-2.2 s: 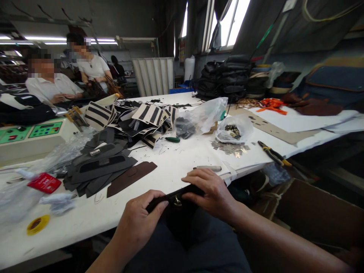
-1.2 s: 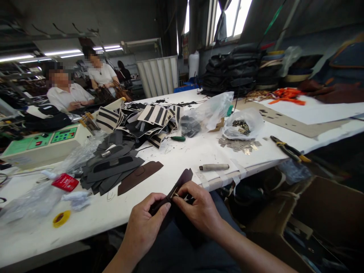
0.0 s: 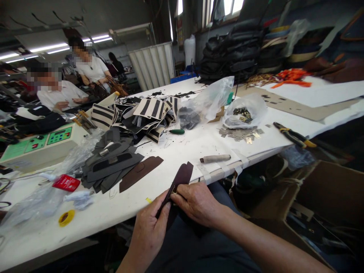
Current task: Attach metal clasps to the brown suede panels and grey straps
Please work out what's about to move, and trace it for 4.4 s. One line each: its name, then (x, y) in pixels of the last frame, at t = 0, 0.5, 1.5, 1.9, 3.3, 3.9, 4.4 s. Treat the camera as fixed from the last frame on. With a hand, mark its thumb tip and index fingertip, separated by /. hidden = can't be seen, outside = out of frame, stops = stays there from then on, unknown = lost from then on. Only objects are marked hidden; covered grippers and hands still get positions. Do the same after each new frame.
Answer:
brown suede panel with grey backing: (172, 193) (175, 195) (165, 189) (172, 194) hidden (176, 190) (173, 189)
metal clasp: (172, 195) (174, 196) (166, 190) hidden hidden hidden hidden
small metal backing plate: hidden hidden hidden hidden (248, 138) (185, 184) (178, 186)
left hand: (170, 203)/(171, 189) (172, 207)/(172, 192) (162, 204)/(165, 188) (182, 232)/(175, 202) unknown
right hand: (171, 195)/(181, 202) (176, 195)/(183, 208) (166, 194)/(171, 196) (180, 193)/(178, 193) (246, 136)/(248, 138) (188, 177)/(193, 176) (179, 188)/(180, 186)

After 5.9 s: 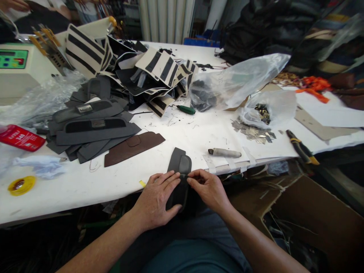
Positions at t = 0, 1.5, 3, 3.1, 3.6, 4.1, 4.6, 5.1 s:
left hand: (177, 203)/(182, 180) (178, 200)/(185, 181) (178, 185)/(185, 180) (179, 185)/(185, 180) (178, 187)/(185, 182) (182, 187)/(186, 183) (181, 187)/(186, 181) (180, 191)/(187, 183)
right hand: (189, 178)/(190, 177) (187, 189)/(184, 185) (188, 193)/(184, 186) (187, 192)/(184, 186) (186, 191)/(183, 190) (189, 188)/(188, 189) (187, 186)/(190, 184) (187, 184)/(192, 184)

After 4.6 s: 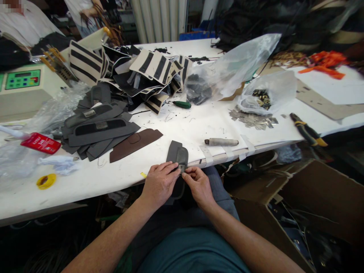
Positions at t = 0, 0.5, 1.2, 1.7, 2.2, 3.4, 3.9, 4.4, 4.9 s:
brown suede panel with grey backing: (177, 165) (177, 164) (178, 165) (176, 164) (175, 165) (179, 180) (185, 192) (187, 180) (188, 187)
tape-wrapped metal rod tool: (222, 142) (222, 142) (219, 140) (192, 157) (187, 160) (204, 184) (204, 146) (194, 151) (182, 165)
left hand: (177, 175)/(182, 170) (176, 179)/(183, 171) (180, 188)/(182, 173) (179, 186)/(181, 172) (178, 186)/(179, 169) (182, 194)/(181, 168) (183, 191)/(178, 196) (181, 172)/(185, 178) (179, 171)/(185, 176)
right hand: (183, 173)/(186, 173) (183, 173)/(188, 172) (207, 141)/(205, 134) (185, 139)/(191, 151) (175, 152)/(184, 164) (202, 195)/(200, 196) (193, 152)/(196, 154) (189, 133)/(194, 146) (166, 160)/(177, 168)

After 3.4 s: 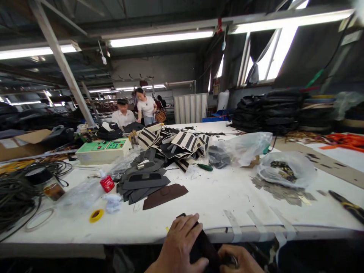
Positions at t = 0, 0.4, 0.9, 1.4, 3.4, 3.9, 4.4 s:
brown suede panel with grey backing: (202, 244) (208, 263) (209, 246) (210, 253) (144, 181) stops
brown suede panel with grey backing: (165, 196) (165, 196) (165, 196) (165, 196) (165, 196) (170, 197) (175, 199)
tape-wrapped metal rod tool: (230, 260) (224, 207) (215, 210) (204, 222) (225, 197) stops
left hand: (205, 261)/(204, 225) (206, 256)/(201, 265) (203, 233)/(207, 245) (202, 230)/(207, 241) (171, 206)/(170, 198) unknown
right hand: (227, 270)/(225, 271) (214, 210)/(216, 212) (211, 192)/(214, 204) (193, 212)/(201, 223) (258, 178)/(259, 180) (275, 165)/(279, 163) unknown

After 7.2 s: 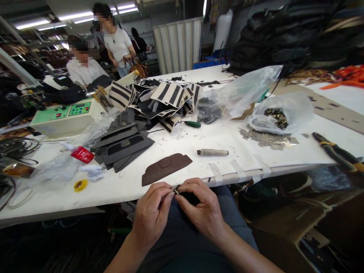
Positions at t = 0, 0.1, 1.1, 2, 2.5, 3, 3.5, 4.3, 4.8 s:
brown suede panel with grey backing: (167, 168) (167, 168) (166, 169) (170, 181) (171, 193) (177, 194) (176, 193) (176, 199) (180, 202)
metal clasp: (176, 191) (176, 191) (171, 166) (177, 176) (183, 183) (188, 187) (186, 190) (177, 205) (180, 210)
left hand: (169, 194)/(173, 192) (170, 196)/(175, 193) (160, 169)/(161, 165) (168, 187)/(181, 170) (171, 197)/(175, 189) (174, 200)/(184, 191) (176, 201)/(188, 193) (168, 206)/(175, 201) (172, 206)/(178, 204)
right hand: (179, 196)/(178, 192) (178, 196)/(177, 195) (174, 166)/(174, 170) (180, 178)/(180, 182) (180, 189)/(184, 189) (187, 191)/(189, 191) (179, 194)/(189, 197) (181, 205)/(180, 198) (186, 206)/(195, 208)

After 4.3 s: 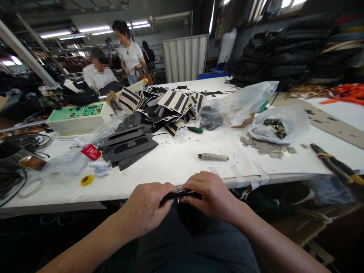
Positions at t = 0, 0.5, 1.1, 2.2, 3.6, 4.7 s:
brown suede panel with grey backing: (177, 195) (182, 197) (186, 202) (179, 188) (181, 190) (186, 189)
metal clasp: (178, 199) (181, 202) hidden (182, 187) (184, 187) hidden
left hand: (170, 199)/(176, 196) (174, 198)/(180, 197) (174, 203)/(182, 204) (178, 194)/(180, 187) (180, 196)/(184, 187) (186, 219)/(187, 194)
right hand: (182, 199)/(182, 194) (187, 199)/(194, 202) (196, 202)/(194, 205) (183, 189)/(184, 190) (185, 190)/(188, 204) unknown

